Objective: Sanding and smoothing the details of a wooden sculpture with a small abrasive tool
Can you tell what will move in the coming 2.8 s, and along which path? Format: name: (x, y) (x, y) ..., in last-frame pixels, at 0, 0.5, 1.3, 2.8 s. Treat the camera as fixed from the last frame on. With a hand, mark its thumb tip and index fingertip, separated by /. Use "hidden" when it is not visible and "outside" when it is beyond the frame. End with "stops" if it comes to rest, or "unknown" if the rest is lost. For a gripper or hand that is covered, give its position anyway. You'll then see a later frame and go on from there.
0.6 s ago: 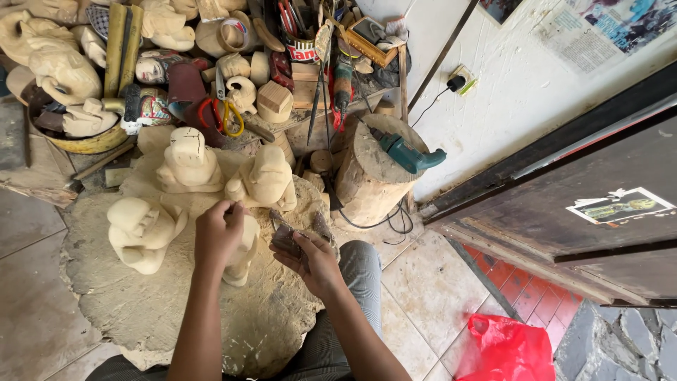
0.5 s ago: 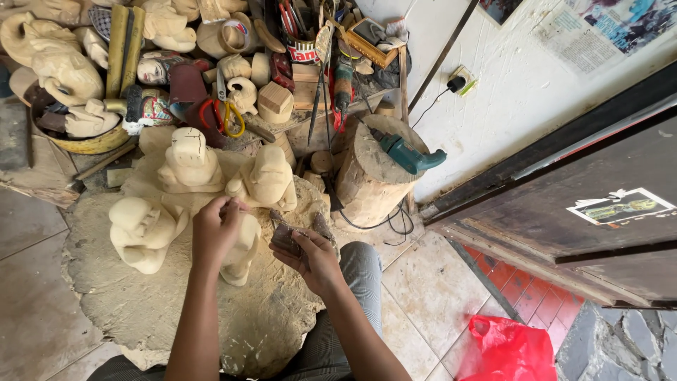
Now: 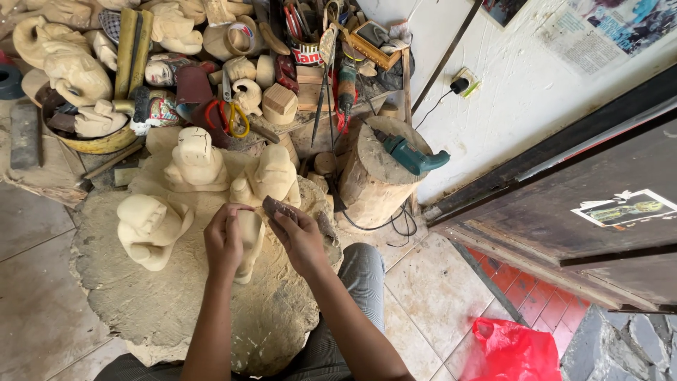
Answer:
pale wooden figurine: (249, 239) (247, 236) (246, 230) (246, 225)
small brown sandpaper piece: (277, 208) (272, 220) (258, 211) (266, 217)
right hand: (277, 214)/(276, 205) (276, 235)/(267, 234) (257, 214)/(246, 221) (269, 226)/(254, 228)

